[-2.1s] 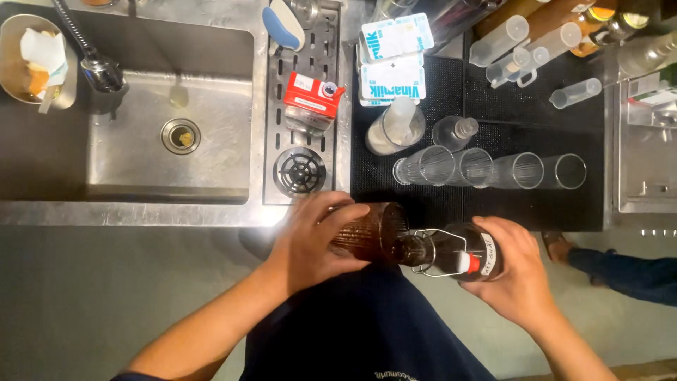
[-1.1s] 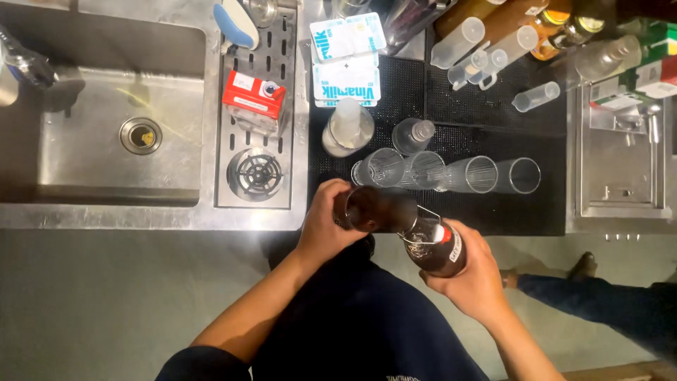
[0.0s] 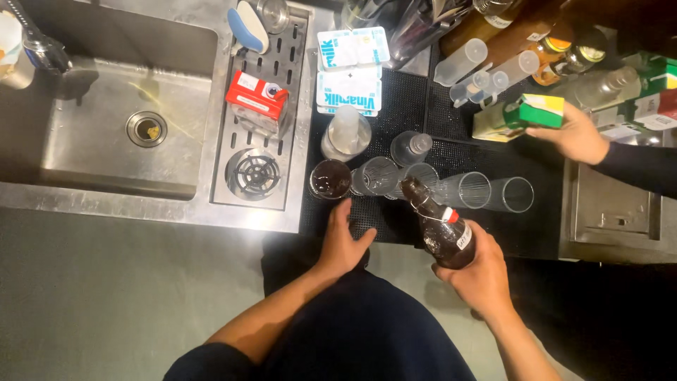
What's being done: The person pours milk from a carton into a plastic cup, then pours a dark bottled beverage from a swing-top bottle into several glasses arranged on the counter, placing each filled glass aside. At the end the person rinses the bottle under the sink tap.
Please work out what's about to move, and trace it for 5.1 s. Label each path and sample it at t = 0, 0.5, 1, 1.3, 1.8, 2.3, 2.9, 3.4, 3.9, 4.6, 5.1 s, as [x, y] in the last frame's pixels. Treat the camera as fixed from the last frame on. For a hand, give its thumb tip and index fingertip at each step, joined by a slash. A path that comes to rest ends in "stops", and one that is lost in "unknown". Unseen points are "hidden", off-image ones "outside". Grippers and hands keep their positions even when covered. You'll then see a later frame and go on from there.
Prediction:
dark swing-top bottle: [444, 231] [461, 239] [486, 264] [486, 264] [481, 261] [479, 260] [479, 260] [475, 263] [478, 263] [487, 268] [490, 260]
ribbed drinking glass: [374, 177] [376, 189] [378, 249] [377, 250] [371, 245] [369, 245] [367, 253] [347, 284] [359, 274] [363, 241] [365, 233]
left hand: [370, 229]/[348, 204] [387, 204]/[357, 176] [378, 275]/[370, 224] [363, 269]/[366, 221] [350, 261]/[365, 216] [351, 264]/[365, 216] [357, 278]/[361, 224] [346, 284]/[360, 265] [350, 308]/[365, 252] [358, 236]/[377, 240] [360, 228]/[379, 230]
right hand: [435, 270]/[461, 222] [466, 276]/[487, 224] [506, 301]/[509, 238] [506, 299]/[506, 238] [505, 295]/[500, 233] [501, 296]/[499, 233] [502, 294]/[500, 233] [499, 297]/[493, 235] [496, 298]/[495, 235] [506, 301]/[507, 237] [516, 295]/[512, 231]

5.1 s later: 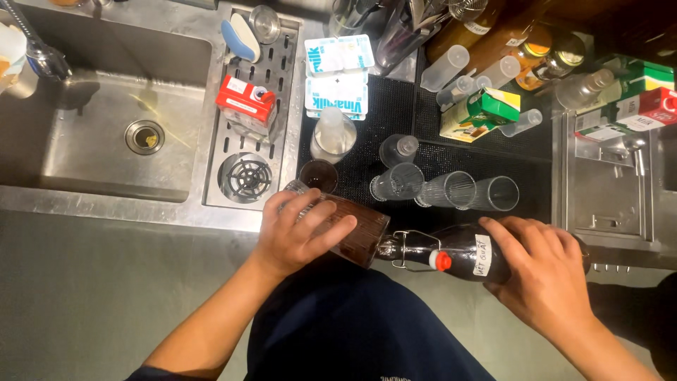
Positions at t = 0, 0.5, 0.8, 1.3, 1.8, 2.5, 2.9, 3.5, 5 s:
dark swing-top bottle: [467, 252] [472, 246] [468, 248] [460, 249] [458, 270] [444, 270] [498, 285] [548, 284] [604, 298]
ribbed drinking glass: [341, 224] [348, 245] [339, 273] [326, 281] [348, 260] [362, 230] [359, 196] [364, 180] [364, 180]
ribbed drinking glass: [398, 183] [398, 183] [398, 183] [398, 183] [398, 183] [398, 183] [398, 183] [398, 183] [542, 276]
left hand: [337, 221]/[352, 220] [340, 274]/[350, 208] [329, 275]/[359, 252] [325, 248]/[359, 299] [349, 297]/[362, 227] [381, 263]/[368, 213] [374, 207]/[341, 180] [394, 211]/[363, 198] [490, 290]/[543, 250]
right hand: [493, 287]/[485, 222] [496, 280]/[491, 214] [493, 283]/[485, 216] [483, 285]/[473, 217] [477, 301]/[470, 236] [434, 315]/[444, 251] [471, 313]/[496, 269] [515, 309]/[541, 263] [608, 321]/[640, 279]

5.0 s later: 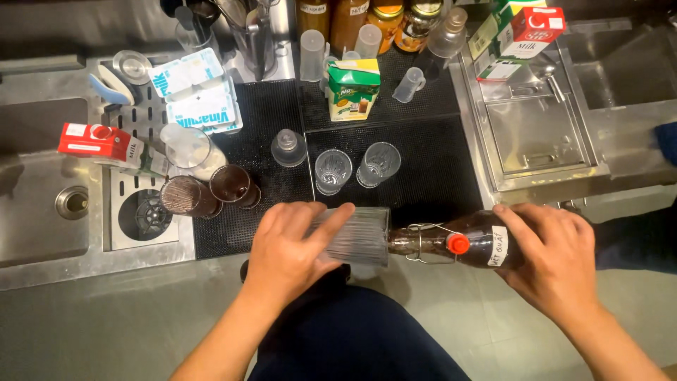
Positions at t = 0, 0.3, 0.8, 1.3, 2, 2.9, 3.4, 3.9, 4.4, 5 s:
dark swing-top bottle: [481, 239] [478, 239] [473, 238] [474, 236] [460, 239] [457, 234] [459, 237] [448, 240] [454, 231] [446, 235]
ribbed drinking glass: [351, 234] [348, 234] [344, 235] [347, 233] [336, 274] [329, 265] [334, 243] [321, 236] [330, 236] [323, 286]
left hand: [336, 263]/[349, 206] [331, 263]/[346, 206] [331, 261]/[344, 207] [337, 260]/[347, 205] [333, 298]/[340, 251] [324, 305]/[331, 245] [328, 253]/[313, 232] [313, 237]/[309, 244] [331, 247]/[304, 220] [313, 282]/[350, 279]
right hand: [498, 263]/[499, 209] [504, 262]/[495, 208] [503, 261]/[489, 207] [504, 255]/[490, 204] [490, 259]/[473, 204] [487, 258]/[465, 200] [491, 260]/[471, 205] [478, 266]/[456, 205] [489, 255]/[464, 197] [483, 254]/[453, 200]

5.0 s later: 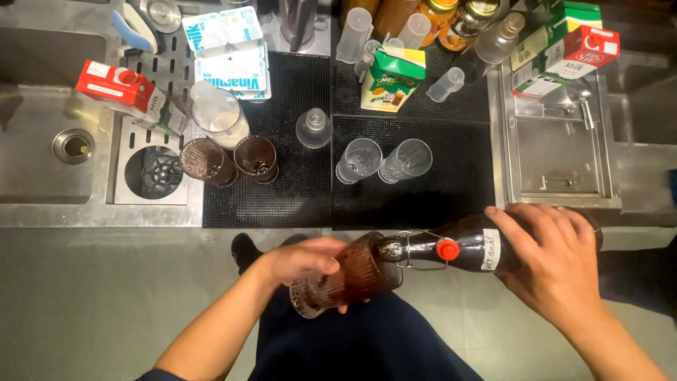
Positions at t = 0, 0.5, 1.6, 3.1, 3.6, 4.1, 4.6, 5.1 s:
dark swing-top bottle: [474, 243] [471, 247] [473, 275] [452, 287] [438, 263] [469, 290] [582, 324] [661, 293]
ribbed drinking glass: [345, 275] [338, 285] [384, 245] [314, 148] stops
ribbed drinking glass: [359, 161] [359, 161] [359, 161] [359, 161] [416, 178] [499, 203] [633, 242] outside
left hand: [336, 270]/[368, 272] [328, 252]/[367, 299] [379, 284]/[393, 227] [328, 150]/[314, 143] unknown
right hand: [506, 269]/[492, 210] [501, 268]/[489, 213] [485, 316]/[462, 248] [454, 300]/[474, 281] [449, 285]/[459, 277] [472, 310]/[491, 301] [563, 352]/[625, 325] [658, 326]/outside

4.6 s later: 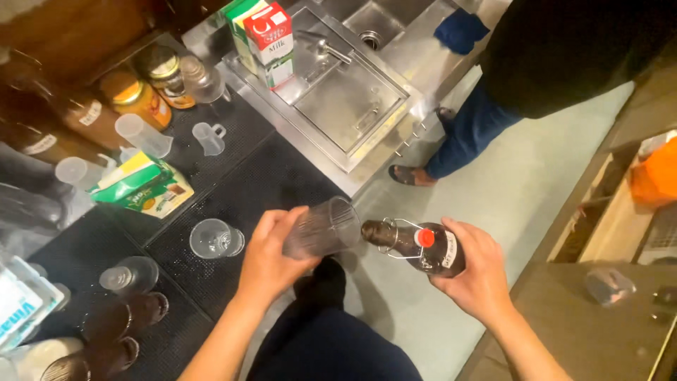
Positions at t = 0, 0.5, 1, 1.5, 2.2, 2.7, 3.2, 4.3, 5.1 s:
dark swing-top bottle: [425, 247] [442, 180] [437, 132] [419, 115] [412, 106] [408, 110] [407, 111] [400, 114] [406, 116]
ribbed drinking glass: [322, 229] [319, 143] [300, 92] [293, 80] [295, 100] [297, 125] [303, 146] [308, 170] [306, 146]
left hand: [317, 261]/[304, 213] [305, 202]/[314, 153] [304, 161]/[302, 109] [295, 150]/[296, 106] [307, 172]/[292, 121] [320, 195]/[297, 148] [317, 201]/[312, 164] [302, 178]/[341, 186] [329, 204]/[319, 162]
right hand: [433, 278]/[445, 224] [465, 202]/[455, 146] [461, 154]/[441, 94] [449, 136]/[421, 77] [441, 123]/[409, 69] [438, 124]/[405, 74] [437, 121]/[403, 73] [432, 125]/[395, 77] [438, 127]/[402, 80]

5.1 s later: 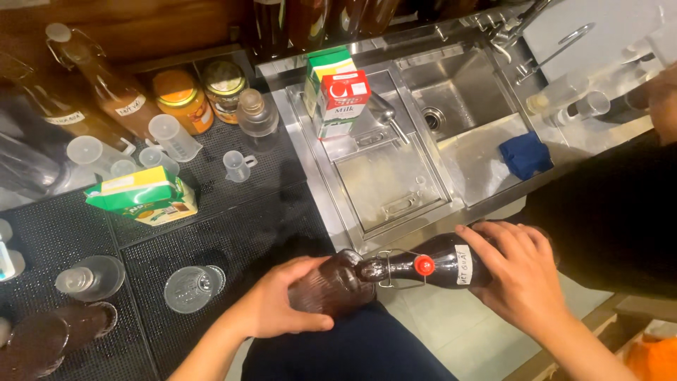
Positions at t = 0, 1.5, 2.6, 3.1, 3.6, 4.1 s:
dark swing-top bottle: [446, 261] [423, 262] [441, 268] [467, 268] [472, 287] [434, 260]
ribbed drinking glass: [331, 286] [319, 250] [333, 332] [365, 339] [403, 334] [324, 332]
left hand: [327, 328]/[336, 264] [297, 254]/[306, 234] [329, 361]/[348, 309] [367, 375]/[374, 326] [401, 380]/[404, 310] [345, 369]/[316, 301]
right hand: [475, 286]/[459, 228] [451, 288]/[436, 230] [475, 290]/[448, 236] [497, 286]/[470, 233] [489, 312]/[462, 261] [437, 291]/[423, 241]

